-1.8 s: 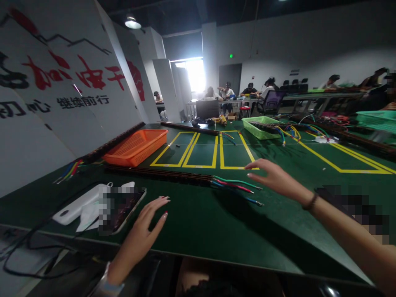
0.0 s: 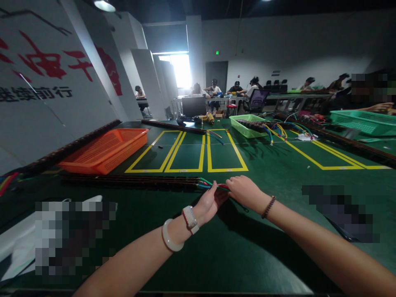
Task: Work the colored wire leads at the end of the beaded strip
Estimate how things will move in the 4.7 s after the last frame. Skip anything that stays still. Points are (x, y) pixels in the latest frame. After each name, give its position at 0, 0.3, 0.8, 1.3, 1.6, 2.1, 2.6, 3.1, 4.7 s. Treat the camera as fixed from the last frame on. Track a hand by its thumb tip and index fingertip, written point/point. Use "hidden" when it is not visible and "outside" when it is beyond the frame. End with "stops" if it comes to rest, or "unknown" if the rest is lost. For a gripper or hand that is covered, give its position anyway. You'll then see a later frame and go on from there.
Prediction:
long dark strip with green, red and blue leads: (144, 181) (143, 181) (143, 181) (143, 181) (141, 179) (141, 179) (142, 180) (143, 181) (306, 103)
left hand: (217, 181)/(224, 185) (218, 181)/(225, 186) (216, 182)/(227, 187) (216, 181)/(227, 186) (215, 182)/(224, 188) (217, 184)/(223, 187) (230, 190)/(234, 201) (250, 225)/(237, 237) (248, 229)/(241, 238)
right hand: (229, 192)/(229, 189) (230, 185)/(232, 185) (225, 182)/(228, 181) (228, 187)/(238, 192) (227, 181)/(236, 183) (225, 194)/(232, 192) (230, 190)/(238, 191) (196, 190)/(200, 175) (364, 106)/(386, 85)

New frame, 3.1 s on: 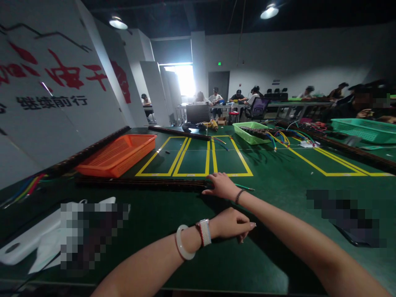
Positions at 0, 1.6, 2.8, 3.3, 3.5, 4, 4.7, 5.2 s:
long dark strip with green, red and blue leads: (155, 184) (306, 114) (276, 129) stops
short beaded strip with yellow, green and blue leads: (257, 133) (257, 133) (256, 132) (255, 124) (258, 113) (215, 114) (174, 189) (174, 189)
left hand: (258, 226)/(246, 238) (257, 231)/(250, 240) (256, 227)/(249, 237) (256, 226)/(249, 236) (255, 226)/(251, 236) (256, 225)/(251, 235) (251, 210)/(252, 220) (238, 200)/(249, 206)
right hand: (204, 193)/(208, 179) (359, 118)/(377, 99) (263, 139)/(273, 135) (263, 118)/(267, 119) (266, 98)/(269, 100) (253, 74)/(248, 88) (221, 194)/(225, 198) (231, 197)/(229, 199)

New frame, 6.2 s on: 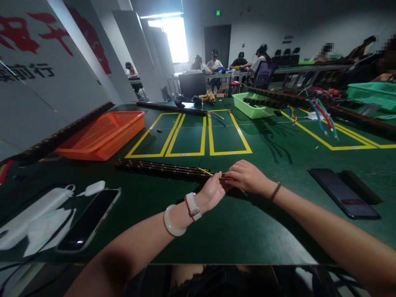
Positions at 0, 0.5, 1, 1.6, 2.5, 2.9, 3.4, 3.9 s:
left hand: (223, 173)/(228, 174) (224, 169)/(231, 172) (226, 172)/(235, 176) (226, 171)/(231, 174) (224, 170)/(234, 178) (223, 168)/(234, 173) (239, 179)/(248, 195) (236, 179)/(246, 189)
right hand: (228, 181)/(227, 177) (229, 174)/(226, 173) (231, 162)/(229, 163) (231, 185)/(232, 181) (236, 190)/(234, 181) (232, 182)/(222, 176) (235, 179)/(225, 176) (226, 175)/(223, 171)

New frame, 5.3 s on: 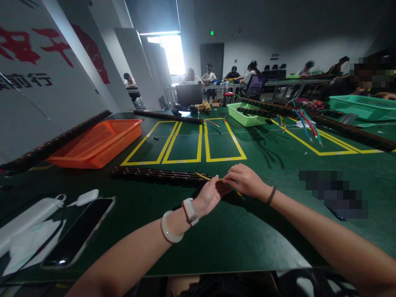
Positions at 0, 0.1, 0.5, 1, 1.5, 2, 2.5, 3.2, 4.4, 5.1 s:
left hand: (219, 176)/(226, 179) (219, 173)/(228, 178) (223, 177)/(231, 183) (224, 177)/(229, 181) (223, 177)/(230, 179) (223, 177)/(229, 179) (221, 177)/(229, 183) (219, 176)/(227, 181) (226, 180)/(237, 193) (230, 182)/(238, 195)
right hand: (225, 182)/(226, 182) (226, 178)/(226, 178) (226, 175)/(228, 176) (228, 190)/(233, 186) (229, 178)/(234, 180) (228, 176)/(232, 177) (228, 176)/(233, 178) (228, 193)/(225, 186) (230, 181)/(226, 181) (226, 179)/(224, 168)

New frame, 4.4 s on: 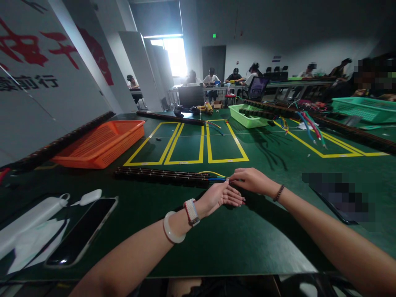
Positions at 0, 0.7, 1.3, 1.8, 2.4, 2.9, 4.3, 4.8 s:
left hand: (229, 181)/(240, 194) (233, 183)/(241, 197) (234, 183)/(242, 197) (234, 183)/(242, 197) (234, 184)/(242, 197) stops
right hand: (232, 182)/(228, 183) (228, 180)/(226, 169) (224, 180)/(217, 178) (222, 181)/(221, 181) (224, 181)/(221, 181) (225, 182)/(222, 183) stops

